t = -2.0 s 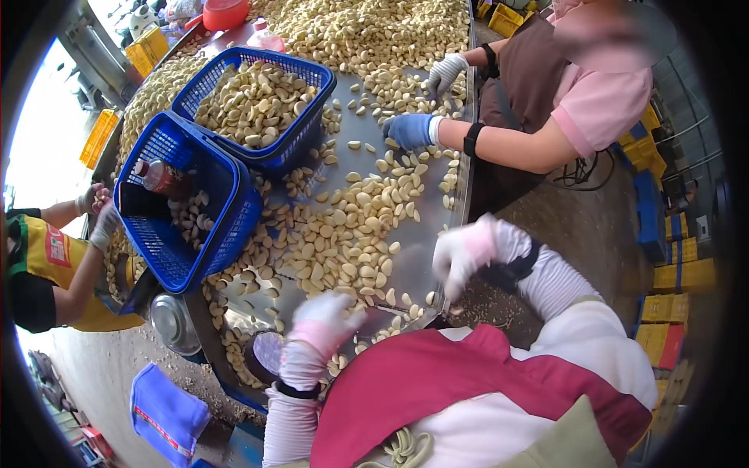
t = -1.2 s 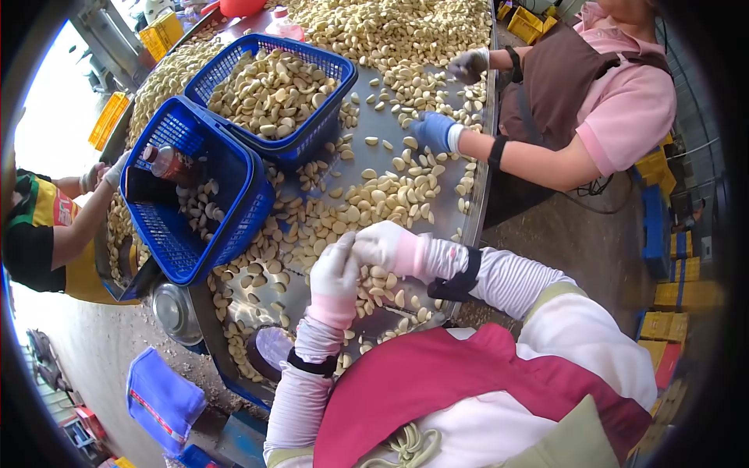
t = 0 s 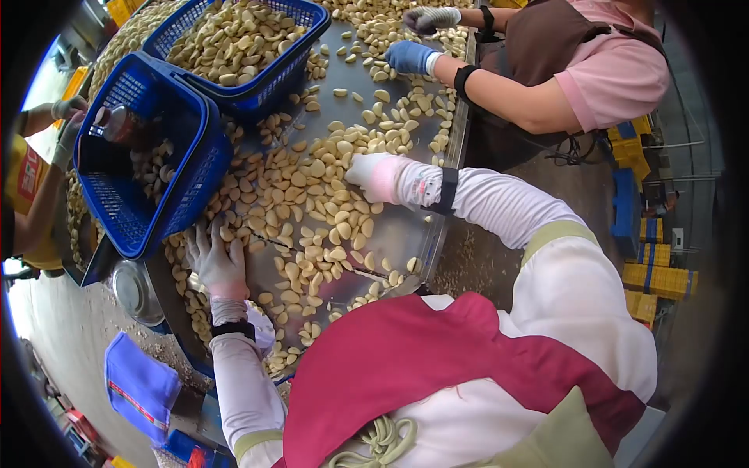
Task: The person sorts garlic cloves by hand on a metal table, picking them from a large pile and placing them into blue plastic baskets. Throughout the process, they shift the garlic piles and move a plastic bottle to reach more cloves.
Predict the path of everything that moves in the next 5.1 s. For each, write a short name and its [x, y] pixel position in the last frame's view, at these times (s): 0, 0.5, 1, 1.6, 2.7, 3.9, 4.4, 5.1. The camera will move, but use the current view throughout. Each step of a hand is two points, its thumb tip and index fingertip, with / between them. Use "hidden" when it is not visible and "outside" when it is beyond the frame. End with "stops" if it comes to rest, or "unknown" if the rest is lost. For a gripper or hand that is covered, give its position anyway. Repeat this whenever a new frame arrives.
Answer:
pile of peeled garlic cloves: [318, 199] [304, 212] [290, 216] [283, 204] [279, 218] [286, 216] [295, 208] [293, 210]
left hand: [230, 240]/[215, 216] [230, 240]/[215, 217] [231, 239]/[213, 219] [290, 235]/[293, 208] [233, 259]/[228, 247] [223, 239]/[202, 225] stops
right hand: [369, 190]/[356, 185] [315, 272]/[306, 265] [277, 226]/[272, 218] [280, 228]/[289, 222] [310, 238]/[313, 243] [285, 200]/[287, 188] [227, 56]/[229, 43] [306, 164]/[299, 149]

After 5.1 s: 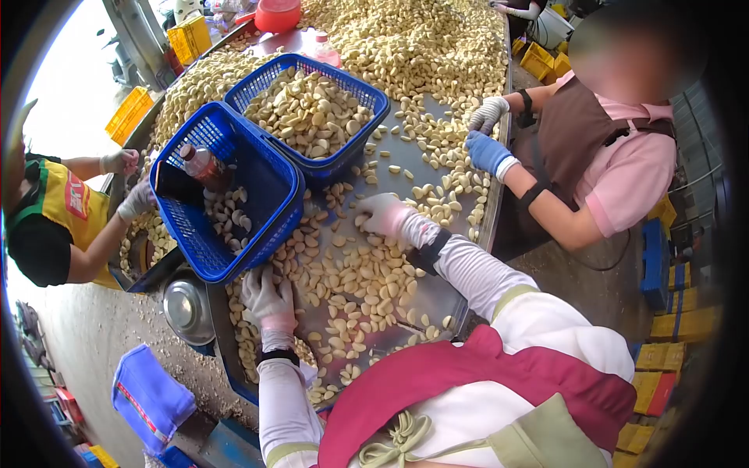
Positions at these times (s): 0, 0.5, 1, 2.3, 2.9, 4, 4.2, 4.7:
pile of peeled garlic cloves: [351, 267] [348, 269] [358, 272] [360, 279] [363, 275] [358, 290] [354, 274] [369, 272]
right hand: [365, 229]/[359, 216] [338, 209]/[335, 196] [392, 234]/[388, 230] [382, 236]/[372, 221] [368, 216]/[359, 198] [347, 263]/[340, 251] [309, 297]/[300, 290] [321, 286]/[309, 278]

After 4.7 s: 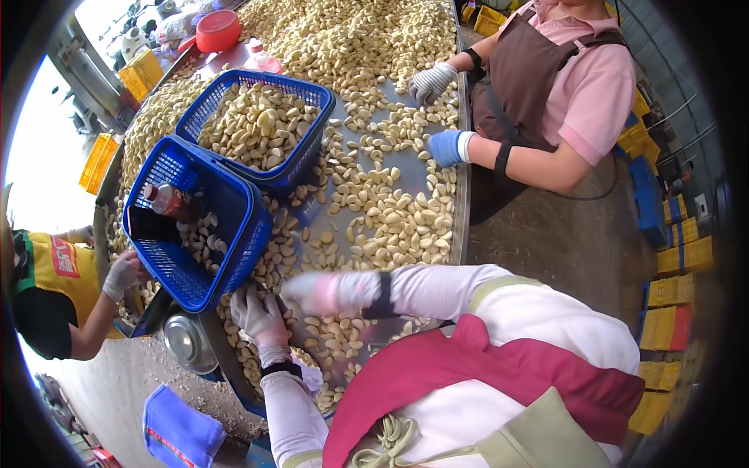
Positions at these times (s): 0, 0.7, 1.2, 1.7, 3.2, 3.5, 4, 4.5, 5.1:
pile of peeled garlic cloves: [349, 269] [359, 271] [363, 267] [359, 255] [331, 275] [326, 276] [335, 268] [334, 297] [343, 309]
right hand: [304, 293]/[291, 287] [355, 186]/[355, 179] [349, 169]/[349, 163] [359, 180]/[363, 166] [354, 244]/[333, 232] [371, 275]/[358, 270] [339, 208]/[332, 192] [350, 286]/[330, 273] [372, 284]/[359, 285]

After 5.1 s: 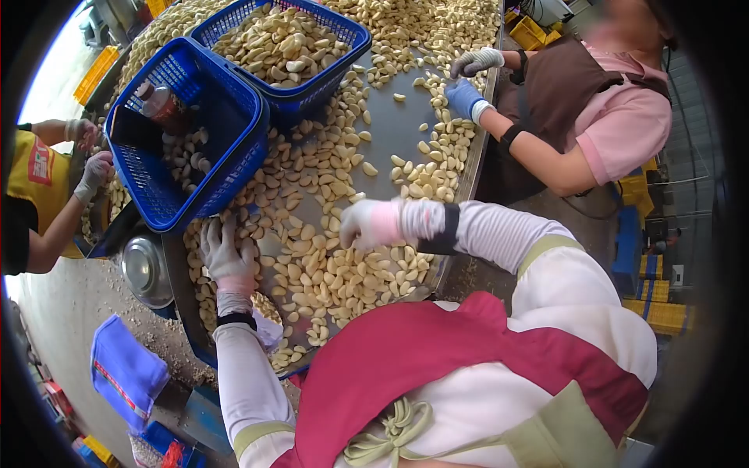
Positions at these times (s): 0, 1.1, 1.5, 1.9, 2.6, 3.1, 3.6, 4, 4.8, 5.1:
pile of peeled garlic cloves: [328, 260] [316, 258] [312, 262] [309, 255] [321, 254] [337, 217] [344, 217] [324, 224] [311, 228] [312, 229]
right hand: [360, 241]/[345, 239] [358, 273]/[355, 268] [321, 266]/[317, 262] [360, 298]/[352, 295] [297, 185]/[294, 172] [363, 298]/[357, 293] [384, 236]/[375, 224] [378, 205]/[366, 205] [366, 219]/[358, 213] [361, 230]/[352, 222]

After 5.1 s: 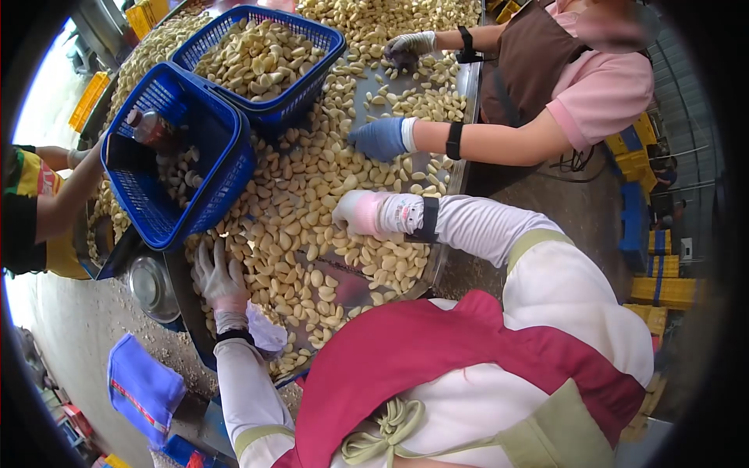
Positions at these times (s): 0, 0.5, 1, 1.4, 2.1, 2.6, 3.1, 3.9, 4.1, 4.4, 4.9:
pile of peeled garlic cloves: [307, 234] [299, 235] [295, 238] [296, 238] [296, 238] [303, 296] [330, 302] [357, 296] [305, 306] [286, 320] [316, 324]
left hand: [231, 260]/[218, 239] [229, 257]/[218, 240] [230, 260]/[216, 241] [230, 261]/[216, 242] [232, 259]/[212, 238] [249, 304]/[253, 293] [258, 331]/[243, 318] [267, 308]/[275, 316] [280, 334]/[273, 317] [271, 348]/[261, 316] [300, 325]/[299, 313]
right hand: [355, 231]/[346, 224] [345, 236]/[338, 233] [327, 186]/[318, 180] [301, 95]/[299, 69] [299, 127]/[291, 110] [354, 283]/[290, 264] [319, 219]/[289, 183] [410, 292]/[359, 251] [318, 303]/[284, 272] [360, 229]/[322, 197] [351, 311]/[345, 295]

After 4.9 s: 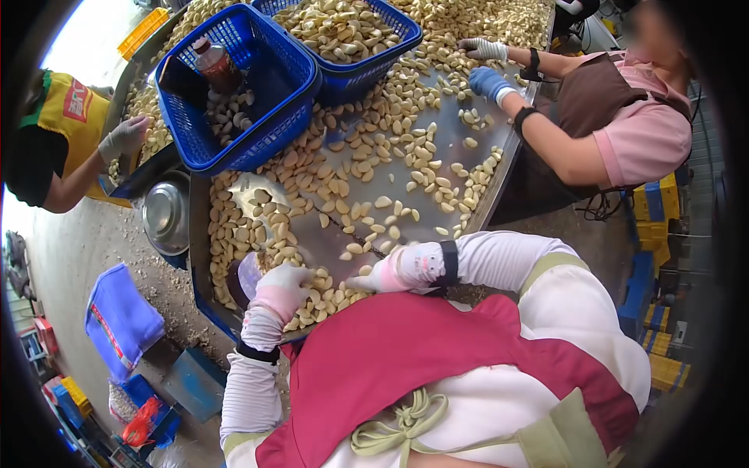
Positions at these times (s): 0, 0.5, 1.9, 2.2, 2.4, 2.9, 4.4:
pile of peeled garlic cloves: [322, 295] [306, 300] [354, 273] [348, 263] [329, 264] [322, 273] [313, 267]
left hand: [307, 290]/[309, 278] [302, 281]/[304, 276] [340, 252]/[341, 245] [284, 226]/[279, 208] [274, 233]/[276, 216] [302, 235]/[301, 224] [261, 275]/[269, 277]
right hand: [363, 288]/[359, 273] [346, 299]/[335, 293] [335, 234]/[327, 235] [364, 78]/[345, 73] [330, 175]/[317, 170] [317, 231]/[316, 222] [378, 279]/[329, 256]

